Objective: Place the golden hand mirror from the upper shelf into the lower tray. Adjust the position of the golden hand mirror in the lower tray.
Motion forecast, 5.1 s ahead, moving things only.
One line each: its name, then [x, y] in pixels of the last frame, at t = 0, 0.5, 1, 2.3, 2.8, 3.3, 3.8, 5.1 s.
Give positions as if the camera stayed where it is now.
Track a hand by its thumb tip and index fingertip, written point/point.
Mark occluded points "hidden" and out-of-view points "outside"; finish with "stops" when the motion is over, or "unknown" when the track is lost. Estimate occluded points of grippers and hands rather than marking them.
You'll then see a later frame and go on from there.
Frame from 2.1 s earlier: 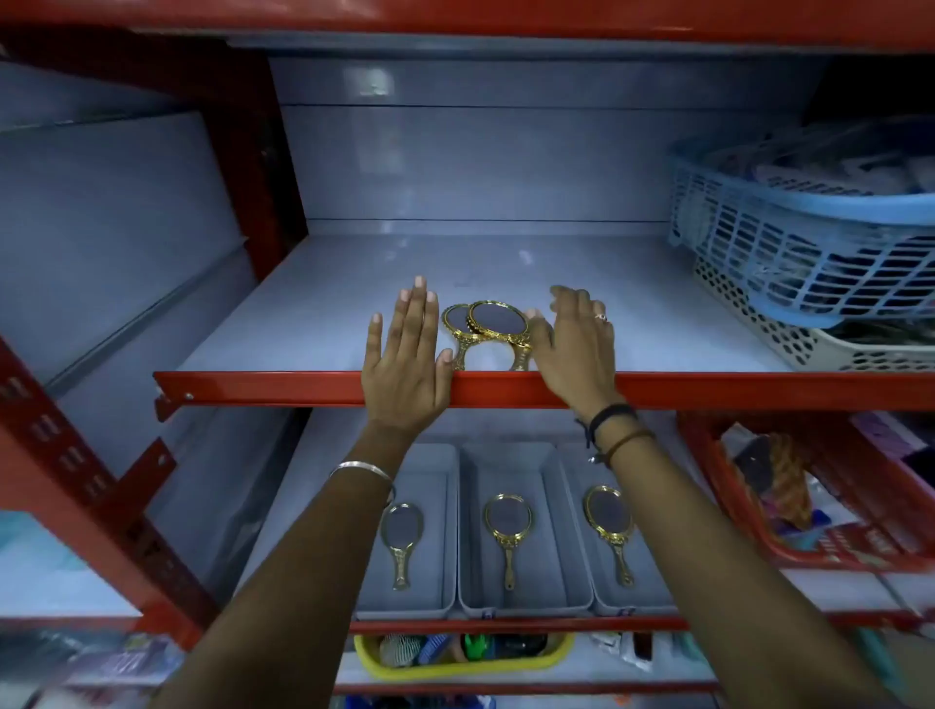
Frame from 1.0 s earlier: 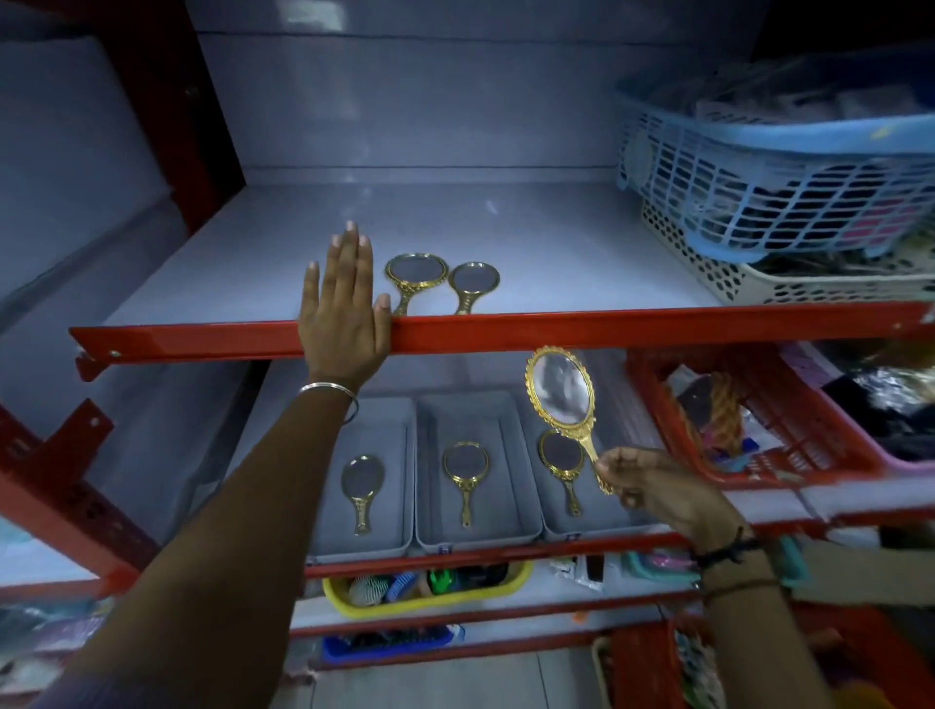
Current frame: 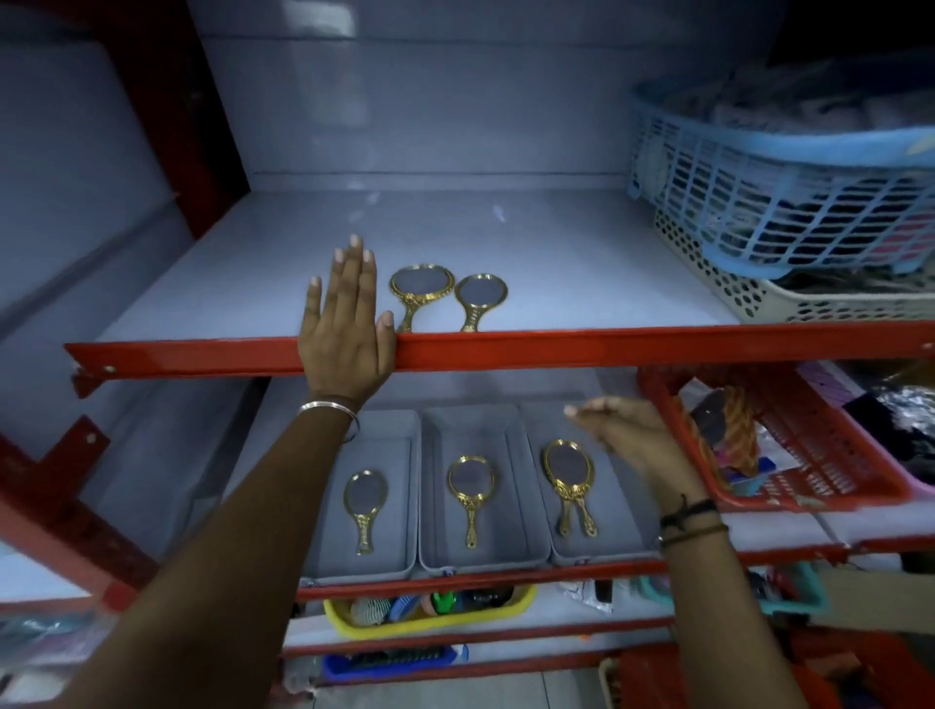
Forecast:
small oval golden hand mirror: [479, 297] [468, 291] [486, 272] [360, 503] stops
round golden hand mirror: [419, 288] [419, 288] [419, 288] [419, 288] [411, 282] [397, 256] [470, 426] [463, 481]
left hand: [380, 305]/[357, 249] [355, 299]/[329, 240] [348, 305]/[327, 243] [345, 308]/[327, 249] [342, 307]/[328, 253] [344, 311]/[330, 256] [343, 309]/[328, 255] [342, 436]/[346, 407]
right hand: [566, 411]/[571, 416] [454, 316]/[472, 301] [486, 297]/[497, 292] [372, 481]/[386, 505] [389, 309]/[411, 290] [409, 283]/[416, 289] [475, 493]/[480, 490] [397, 494]/[388, 495]

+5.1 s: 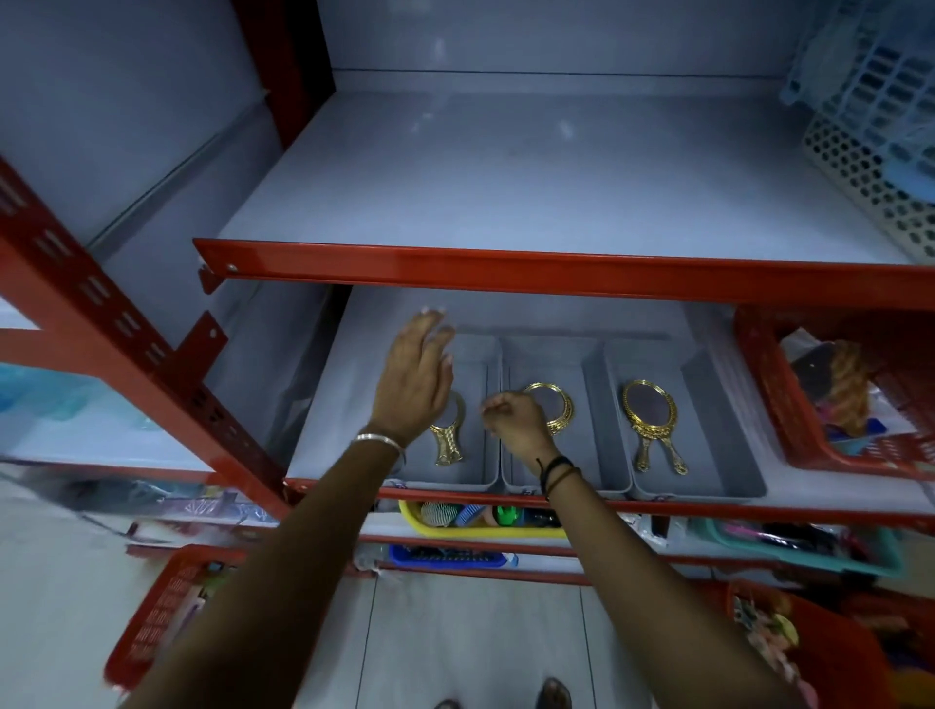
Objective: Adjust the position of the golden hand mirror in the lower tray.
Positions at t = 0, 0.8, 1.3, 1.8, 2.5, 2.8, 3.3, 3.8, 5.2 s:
left hand: [445, 353]/[448, 324] [423, 432]/[427, 439] [424, 432]/[431, 434] [426, 433]/[433, 439] [462, 393]/[473, 389] [530, 426]/[530, 429] [534, 435]/[536, 440] [539, 445]/[540, 440] [652, 442]/[645, 446]
right hand: [485, 415]/[476, 415] [453, 436]/[448, 446] [450, 444]/[440, 447] [447, 445]/[439, 447] [524, 410]/[522, 403] [561, 447]/[558, 449] [561, 449]/[548, 449] [562, 450]/[548, 447] [677, 454]/[668, 455]

